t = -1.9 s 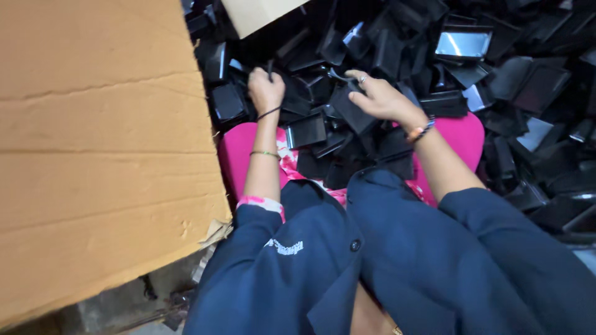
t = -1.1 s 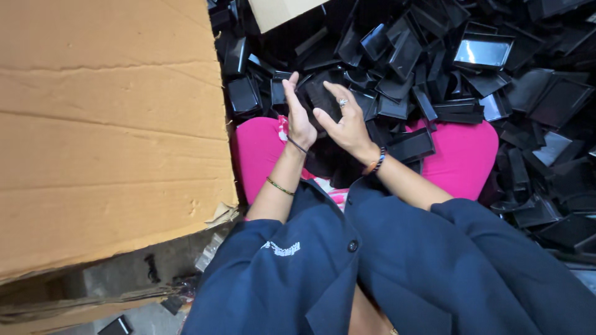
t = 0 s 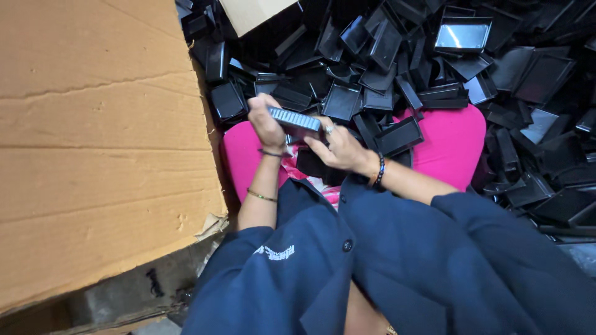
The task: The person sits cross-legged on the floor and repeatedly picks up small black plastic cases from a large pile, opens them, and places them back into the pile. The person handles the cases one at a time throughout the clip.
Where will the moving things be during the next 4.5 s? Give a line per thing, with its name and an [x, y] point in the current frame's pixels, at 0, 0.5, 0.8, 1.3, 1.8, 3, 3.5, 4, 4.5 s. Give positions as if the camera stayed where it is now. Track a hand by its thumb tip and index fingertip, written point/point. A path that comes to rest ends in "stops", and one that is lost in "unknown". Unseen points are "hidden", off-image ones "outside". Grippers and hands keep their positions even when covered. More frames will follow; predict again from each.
black plastic case tray: [342, 101] [342, 101] [346, 96] [292, 106] [286, 104] [309, 103] [299, 119] hidden hidden
black plastic case lid: hidden hidden hidden [371, 96] [368, 86] [316, 104] [305, 115] hidden hidden
left hand: [252, 98]/[273, 100] [331, 85]/[320, 80] [364, 102]/[346, 87] [288, 117]/[296, 88] [256, 83]/[280, 72] [315, 94]/[308, 71] [284, 107]/[277, 105] [302, 77]/[298, 76] [362, 5]/[351, 13]
right hand: [306, 134]/[306, 109] [301, 32]/[307, 3] [329, 66]/[331, 56] [379, 108]/[379, 82] [366, 110]/[361, 79] [331, 111]/[326, 97] [317, 125]/[312, 101] outside [367, 61]/[391, 39]

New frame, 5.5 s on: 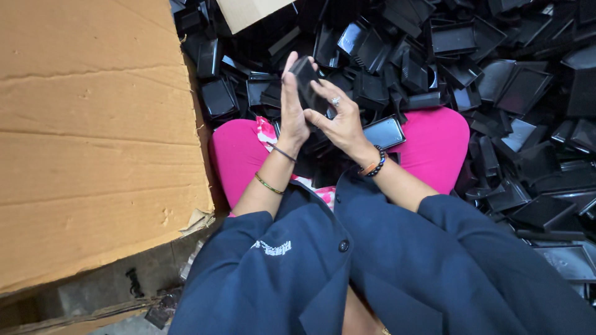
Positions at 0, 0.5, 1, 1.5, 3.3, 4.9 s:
black plastic case tray: [304, 88] [283, 88] hidden hidden hidden hidden
black plastic case lid: [312, 87] [289, 86] hidden hidden hidden hidden
left hand: [288, 74]/[295, 55] [284, 90]/[281, 65] [314, 38]/[307, 33] [310, 51]/[296, 31] outside unknown
right hand: [307, 113]/[314, 82] [305, 101]/[307, 76] unknown

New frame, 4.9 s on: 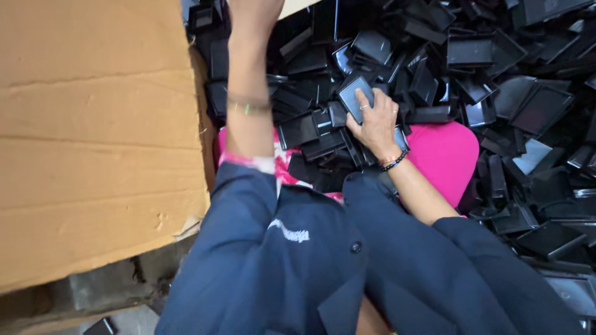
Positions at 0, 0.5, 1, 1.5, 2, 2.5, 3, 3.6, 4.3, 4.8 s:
black plastic case lid: [358, 99] [356, 97] [363, 90] [374, 92] [375, 90] [315, 115] [318, 112] [312, 116] hidden hidden
black plastic case tray: hidden hidden hidden hidden [247, 72] [306, 107] [311, 112] [305, 118] hidden hidden
right hand: [349, 117]/[359, 90] [346, 116]/[357, 91] [360, 109]/[371, 82] [361, 104]/[378, 75] [362, 100]/[379, 73] [310, 132]/[322, 105] [314, 127]/[320, 103] [315, 141]/[324, 113] unknown

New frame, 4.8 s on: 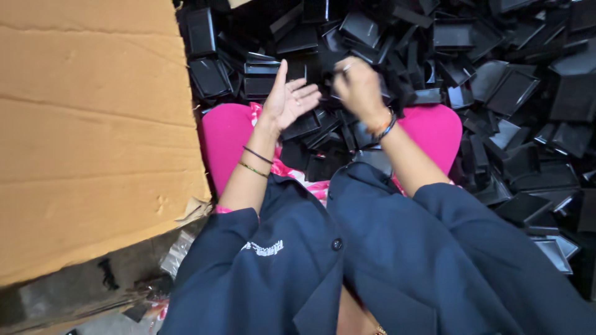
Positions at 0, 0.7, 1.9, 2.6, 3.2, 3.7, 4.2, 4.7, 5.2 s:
black plastic case tray: [332, 61] [293, 93] hidden hidden hidden hidden hidden hidden hidden
black plastic case tray: hidden hidden hidden [342, 79] [288, 101] [310, 79] [298, 90] [304, 102] hidden
black plastic case lid: hidden hidden hidden hidden [407, 55] [319, 74] [306, 89] [308, 98] hidden
left hand: [281, 65]/[303, 79] [263, 60]/[291, 56] [247, 50]/[254, 48] [299, 87]/[296, 87] [279, 82]/[287, 67] [310, 65]/[319, 65] [270, 55]/[299, 55] [310, 76]/[285, 78] outside

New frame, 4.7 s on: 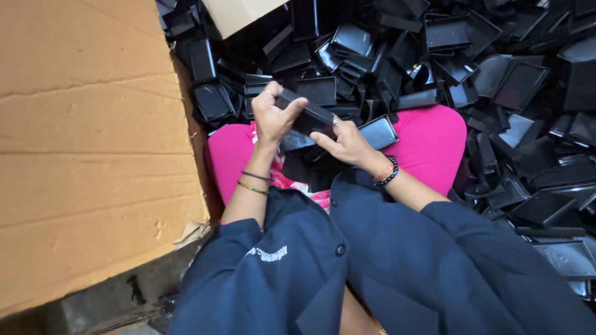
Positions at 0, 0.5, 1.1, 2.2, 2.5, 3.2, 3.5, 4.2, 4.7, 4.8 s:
black plastic case tray: hidden hidden [280, 66] [301, 93] [303, 96] hidden hidden hidden hidden hidden
black plastic case lid: hidden hidden [395, 54] [310, 91] [310, 94] hidden hidden hidden hidden hidden
black plastic case tray: hidden hidden hidden hidden hidden hidden [306, 80] [307, 98] [305, 88] [308, 85]
black plastic case lid: hidden hidden hidden hidden hidden hidden hidden [324, 76] [313, 85] [315, 83]
left hand: [304, 91]/[282, 95] outside [293, 57]/[289, 52] [272, 59]/[304, 60] [273, 61]/[306, 67] unknown
right hand: [316, 132]/[317, 113] [385, 75]/[396, 67] [378, 65]/[390, 54] [310, 108]/[316, 84] [309, 121]/[316, 83] [382, 26]/[396, 3] [306, 82]/[305, 74] [326, 57]/[328, 51] [315, 99]/[320, 77] [312, 103]/[319, 79]

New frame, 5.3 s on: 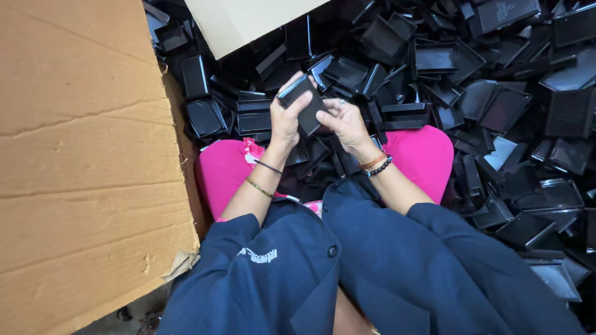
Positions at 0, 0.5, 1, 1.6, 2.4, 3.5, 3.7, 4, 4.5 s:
black plastic case tray: hidden [381, 36] [373, 32] [304, 107] [309, 106] hidden hidden hidden hidden
black plastic case lid: hidden hidden hidden [348, 64] [317, 104] hidden hidden hidden hidden
left hand: [308, 92]/[299, 76] outside [333, 68]/[321, 54] [308, 75]/[310, 79] [288, 65]/[318, 68] outside outside [303, 87]/[299, 82] [322, 39]/[297, 5]
right hand: [319, 114]/[318, 101] [373, 53]/[387, 30] [382, 26]/[384, 16] [351, 63]/[357, 53] [314, 113]/[320, 86] [334, 82]/[335, 66] [330, 41]/[324, 33] [319, 23]/[324, 17] [316, 25]/[316, 12]

